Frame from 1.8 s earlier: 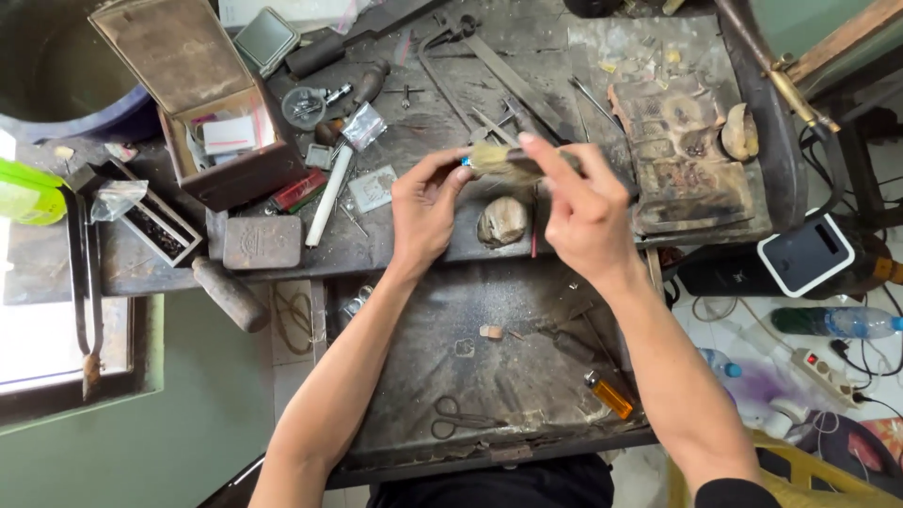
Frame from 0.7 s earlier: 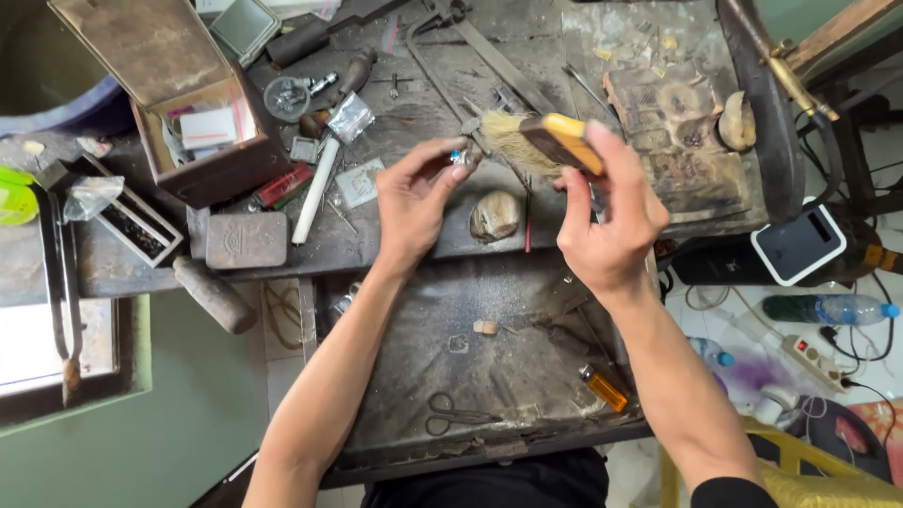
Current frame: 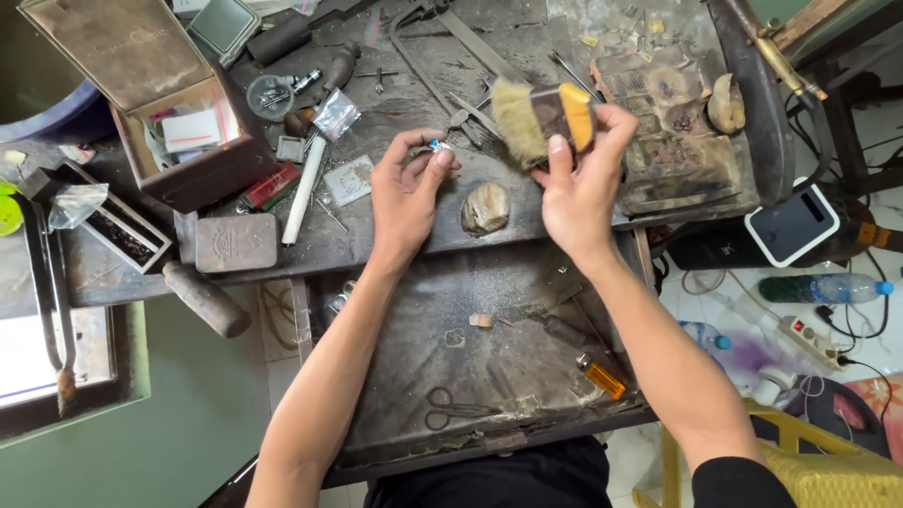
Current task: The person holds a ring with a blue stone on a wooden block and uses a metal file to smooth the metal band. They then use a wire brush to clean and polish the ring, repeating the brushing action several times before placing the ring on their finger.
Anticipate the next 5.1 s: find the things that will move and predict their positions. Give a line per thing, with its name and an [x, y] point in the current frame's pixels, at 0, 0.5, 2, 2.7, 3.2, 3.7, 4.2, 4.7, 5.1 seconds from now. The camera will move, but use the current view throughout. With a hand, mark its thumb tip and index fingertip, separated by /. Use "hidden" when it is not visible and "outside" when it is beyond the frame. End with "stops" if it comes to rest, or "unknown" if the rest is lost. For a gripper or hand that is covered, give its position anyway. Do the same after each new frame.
silver ring with blue stone: [439, 147] [439, 147] [426, 145] [445, 150] [453, 149] [456, 154] [456, 153] [399, 131] [382, 131]
wide brush with yellow handle: [543, 120] [528, 180] [474, 223] [535, 216] [559, 196] [563, 236] [510, 256] [455, 180] [427, 202]
left hand: [447, 151]/[442, 131] [448, 152]/[441, 134] [438, 146]/[431, 131] [456, 158]/[451, 131] [464, 162]/[449, 125] [461, 167]/[452, 127] [461, 166]/[447, 125] [411, 142]/[389, 117] [387, 140]/[371, 121]
right hand: [562, 143]/[594, 114] [573, 202]/[531, 186] [515, 215]/[471, 214] [559, 252]/[540, 226] [578, 231]/[582, 209] [585, 264]/[568, 250] [539, 274]/[512, 267] [482, 202]/[475, 175] [447, 232]/[403, 186]

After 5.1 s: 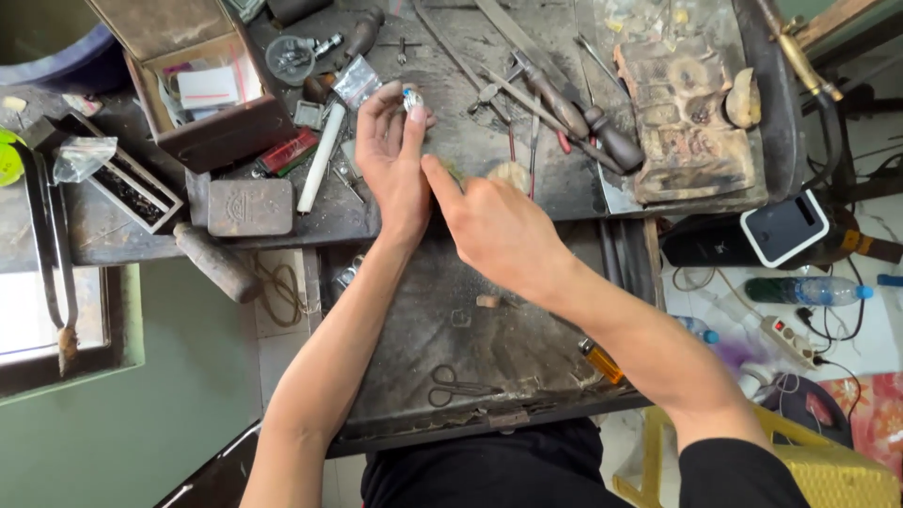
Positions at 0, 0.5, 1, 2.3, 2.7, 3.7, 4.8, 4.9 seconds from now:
silver ring with blue stone: [411, 99] [437, 108] [480, 128] [486, 135] [491, 136] [490, 131] [499, 152] [498, 153]
wide brush with yellow handle: [451, 175] [480, 214] [531, 118] [535, 131] [567, 116] [568, 121] [539, 75] [518, 59]
left hand: [416, 108]/[400, 88] [456, 116]/[437, 92] [484, 140]/[477, 111] [492, 145]/[480, 113] [500, 147]/[488, 115] [495, 147]/[486, 110] [504, 163]/[507, 140] [501, 162]/[506, 142]
right hand: [469, 206]/[429, 157] [524, 241]/[481, 226] [554, 131]/[545, 110] [574, 145]/[565, 126] [610, 136]/[610, 106] [605, 137]/[640, 103] [564, 86]/[599, 44] [552, 89]/[589, 40]

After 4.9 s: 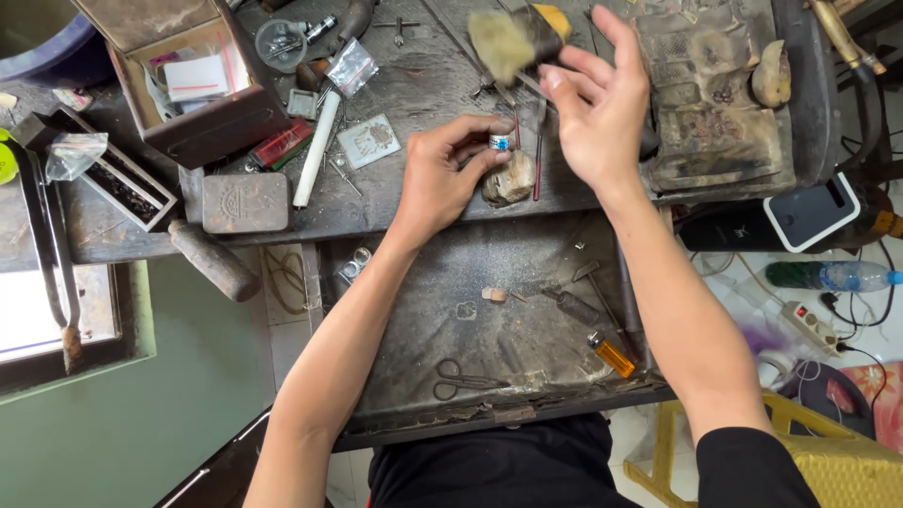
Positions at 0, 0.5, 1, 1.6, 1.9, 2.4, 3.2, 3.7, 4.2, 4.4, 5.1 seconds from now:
silver ring with blue stone: [499, 143] [505, 135] [502, 133] [506, 141] [502, 138] [505, 154] [534, 230] [530, 230] [531, 235] [514, 252] [516, 254]
wide brush with yellow handle: [519, 40] [520, 21] stops
left hand: [503, 151]/[508, 130] [511, 152]/[500, 102] [516, 158]/[496, 97] [507, 149]/[499, 98] [507, 147]/[496, 99] [522, 175]/[498, 147] [500, 174]/[502, 106] [500, 153]/[500, 137] [502, 153]/[501, 136] [500, 152]/[499, 138] [513, 171]/[516, 153]
right hand: [557, 71]/[597, 15] [523, 134]/[515, 124] [534, 134]/[536, 124] [543, 146]/[545, 132] [547, 141]/[555, 132] [545, 210]/[556, 124] [462, 274]/[455, 218] [459, 267]/[454, 211] [458, 274]/[449, 216] [451, 296]/[438, 239] [462, 295]/[449, 241]

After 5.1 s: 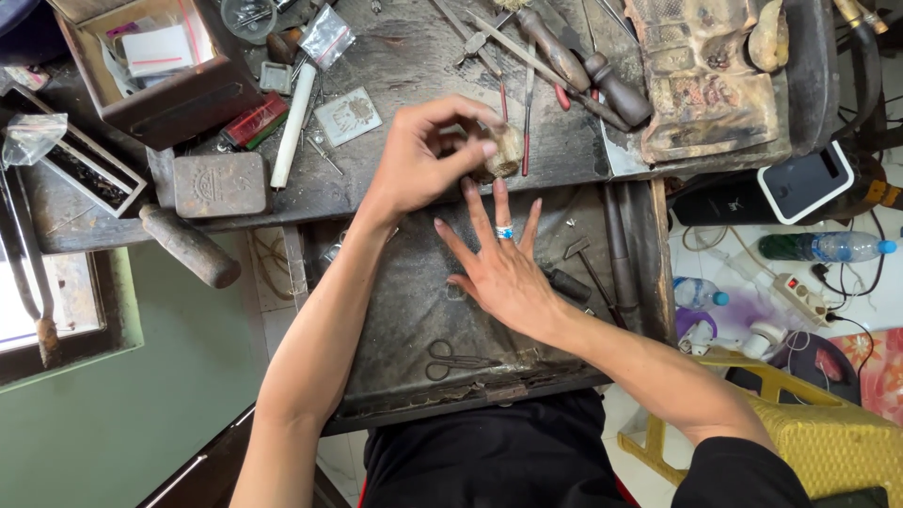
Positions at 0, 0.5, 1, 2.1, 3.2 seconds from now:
silver ring with blue stone: [505, 233] [539, 234] hidden [446, 145] [446, 145]
left hand: [499, 146]/[501, 126] [535, 257]/[555, 229] [515, 230]/[532, 215] [471, 131]/[482, 85] [471, 129]/[473, 115]
right hand: [452, 276]/[437, 222] [509, 344]/[490, 321] [605, 381]/[496, 330] outside outside/[895, 191]

